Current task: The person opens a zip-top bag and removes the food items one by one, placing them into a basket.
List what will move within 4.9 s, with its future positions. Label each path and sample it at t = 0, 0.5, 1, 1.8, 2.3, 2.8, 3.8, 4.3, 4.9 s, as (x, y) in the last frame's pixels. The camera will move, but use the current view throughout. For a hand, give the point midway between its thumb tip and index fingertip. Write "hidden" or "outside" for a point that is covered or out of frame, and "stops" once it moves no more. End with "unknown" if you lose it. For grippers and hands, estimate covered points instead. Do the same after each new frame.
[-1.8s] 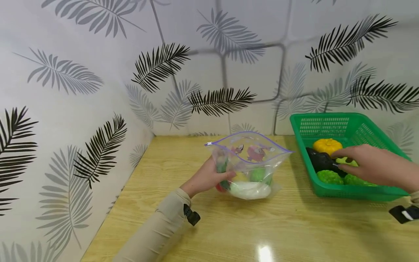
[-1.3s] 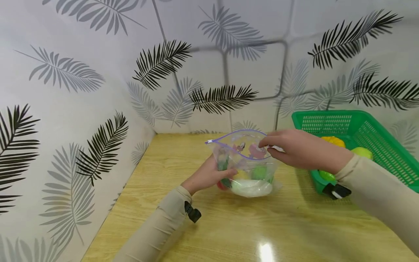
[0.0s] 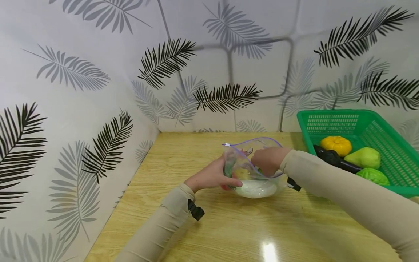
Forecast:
small green cabbage: (263, 171) (262, 169) (253, 157) (332, 137) (355, 154) (353, 150) stops
right hand: (260, 168) (260, 166) (250, 153) (324, 132) (342, 147) (343, 146) (249, 162) (241, 162) (241, 161)

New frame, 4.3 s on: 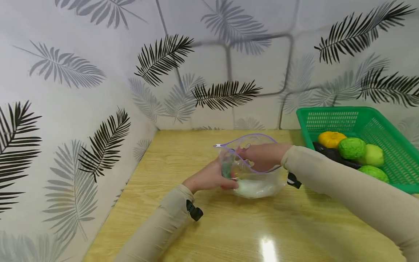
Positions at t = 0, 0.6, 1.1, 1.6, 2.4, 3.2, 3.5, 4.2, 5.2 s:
round brownish-yellow fruit: (242, 171) (241, 170) (246, 159) (258, 151) (334, 134) (319, 134) (315, 132) stops
left hand: (237, 166) (238, 166) (236, 166) (238, 171) (238, 167) (237, 165) (236, 164) (233, 164) (237, 175)
right hand: (240, 160) (240, 159) (241, 156) (252, 146) (321, 129) (312, 126) (309, 130) (253, 151) (236, 165)

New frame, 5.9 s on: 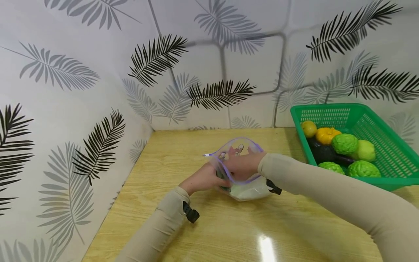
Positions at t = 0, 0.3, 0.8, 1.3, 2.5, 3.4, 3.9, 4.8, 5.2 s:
red pomegranate: hidden hidden (236, 165) (246, 155) (302, 122) (312, 140) stops
white radish with green leaves: (248, 191) (248, 191) (248, 191) (248, 191) (248, 191) (248, 191) (248, 191) (248, 191) (244, 182)
right hand: (228, 172) (230, 177) (230, 163) (241, 152) (291, 125) (296, 133) (255, 146) (237, 167) (240, 171)

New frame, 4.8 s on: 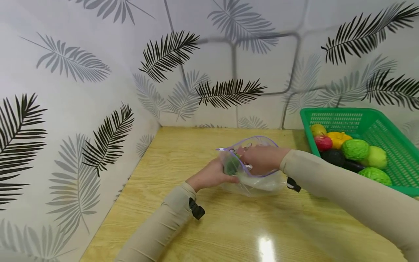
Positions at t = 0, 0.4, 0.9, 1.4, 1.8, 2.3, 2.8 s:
white radish with green leaves: (259, 183) (260, 182) (245, 164) (253, 150) (274, 139) (334, 127) hidden
right hand: (243, 167) (246, 171) (240, 157) (247, 146) (265, 130) (321, 116) unknown

